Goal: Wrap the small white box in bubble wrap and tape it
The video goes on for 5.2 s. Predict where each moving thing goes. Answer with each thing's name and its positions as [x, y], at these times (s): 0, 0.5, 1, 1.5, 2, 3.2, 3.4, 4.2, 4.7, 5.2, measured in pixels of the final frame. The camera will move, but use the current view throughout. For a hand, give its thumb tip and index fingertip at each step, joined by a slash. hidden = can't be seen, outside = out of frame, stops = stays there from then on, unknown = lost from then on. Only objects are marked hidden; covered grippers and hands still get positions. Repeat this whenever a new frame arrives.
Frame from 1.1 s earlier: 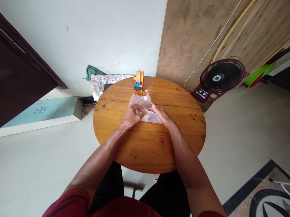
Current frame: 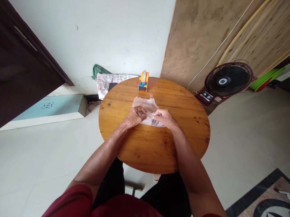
left hand: [146, 116]/[145, 116] [148, 116]/[146, 116] [152, 117]/[146, 116] [151, 117]/[146, 116] [148, 116]/[147, 116] [150, 117]/[146, 116] [151, 117]/[146, 117] [149, 118]/[145, 114] [149, 118]/[145, 119] [142, 118]/[135, 116]
right hand: [152, 117]/[155, 119] [152, 117]/[153, 118] [153, 117]/[156, 118] [153, 117]/[155, 118] [157, 109]/[156, 114] [154, 115]/[156, 117] [155, 116]/[157, 118] [149, 118]/[151, 118] [151, 117]/[150, 118] [150, 117]/[147, 118]

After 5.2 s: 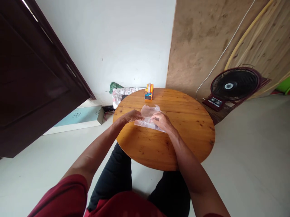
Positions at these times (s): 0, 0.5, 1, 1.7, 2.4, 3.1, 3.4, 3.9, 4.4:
bubble wrap sheet: [150, 118] [149, 119] [151, 118] [154, 117] [157, 119] [158, 118] [157, 119] [157, 119] [158, 122]
left hand: [145, 120]/[140, 120] [148, 121]/[142, 121] [147, 122]/[144, 116] [149, 118]/[148, 118] [150, 123]/[152, 125] [152, 125]/[155, 124] stops
right hand: [152, 120]/[151, 121] [152, 120]/[151, 122] [152, 121]/[150, 121] [151, 121]/[150, 121] [154, 122]/[154, 122] [159, 119]/[158, 120] [159, 115]/[158, 118] [155, 109]/[157, 111] [157, 111]/[158, 112]

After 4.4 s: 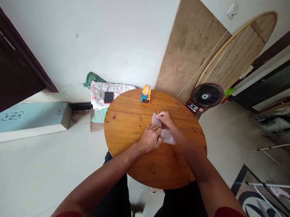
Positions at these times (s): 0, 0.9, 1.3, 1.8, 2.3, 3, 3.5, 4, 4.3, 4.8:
bubble wrap sheet: [162, 130] [162, 127] [164, 129] [163, 127] [162, 125] stops
left hand: [160, 137]/[162, 134] [160, 137]/[163, 132] [159, 136]/[163, 133] [160, 136]/[162, 134] [161, 137]/[165, 132] [158, 137]/[161, 129] [162, 132]/[160, 129] [161, 134]/[160, 129] [159, 134]/[159, 132] [159, 133]/[162, 130]
right hand: [157, 117]/[159, 118] [163, 128]/[162, 128] [169, 134]/[172, 139] [167, 133]/[170, 133] [164, 128]/[169, 119] [167, 131]/[166, 123] [165, 132]/[161, 126] [163, 131]/[160, 128] [171, 125]/[168, 123] [166, 129]/[165, 130]

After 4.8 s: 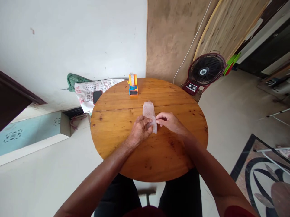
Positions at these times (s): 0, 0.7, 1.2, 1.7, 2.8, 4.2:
right hand: [157, 121]/[157, 122] [155, 121]/[152, 121] [157, 122]/[154, 122] [152, 114]/[151, 117] [151, 107]/[154, 106] [150, 106]/[153, 105]

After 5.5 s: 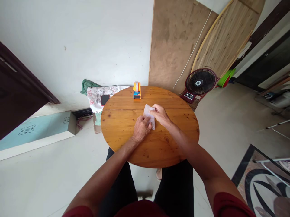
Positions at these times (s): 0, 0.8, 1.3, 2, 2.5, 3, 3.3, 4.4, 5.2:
bubble wrap sheet: [150, 116] [150, 121] [149, 124] [148, 127] [149, 128] [150, 129] [149, 129] [150, 117] [148, 115]
left hand: [150, 123]/[150, 118] [149, 123]/[147, 118] [148, 123]/[148, 120] [146, 130]/[150, 119] [144, 128]/[152, 121] [145, 129]/[151, 121] [145, 131]/[150, 122] [151, 114]/[151, 117] [148, 109]/[149, 112]
right hand: [150, 112]/[153, 112] [152, 120]/[157, 122] [151, 126]/[154, 127] [153, 131]/[152, 131] [153, 130]/[153, 131] [156, 131]/[152, 134] [154, 132]/[151, 133] [151, 120]/[152, 108] [149, 121]/[149, 112]

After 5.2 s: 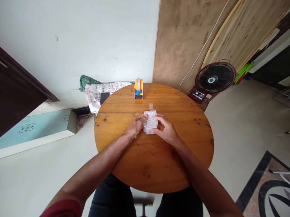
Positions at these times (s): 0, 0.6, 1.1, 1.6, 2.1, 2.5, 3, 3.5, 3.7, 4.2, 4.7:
bubble wrap sheet: [150, 122] [152, 123] [151, 122] [152, 121] [155, 122] [155, 122] [155, 123] [156, 126] [155, 125] [154, 126] [151, 124]
left hand: [151, 115]/[152, 117] [152, 116]/[154, 119] [150, 115]/[151, 117] [153, 117]/[155, 115] [158, 124]/[159, 117] [157, 123]/[158, 117] [157, 123]/[157, 118] [158, 125]/[158, 120] [159, 125]/[158, 119] [158, 125]/[158, 120] [156, 121]/[156, 118]
right hand: [152, 129]/[152, 118] [152, 129]/[151, 121] [154, 124]/[152, 120] [156, 121]/[156, 115] [159, 121]/[156, 117] [159, 121]/[154, 116] [159, 121]/[156, 115] [160, 123]/[158, 117] [160, 123]/[156, 119] [162, 123]/[157, 122] [160, 125]/[154, 123]

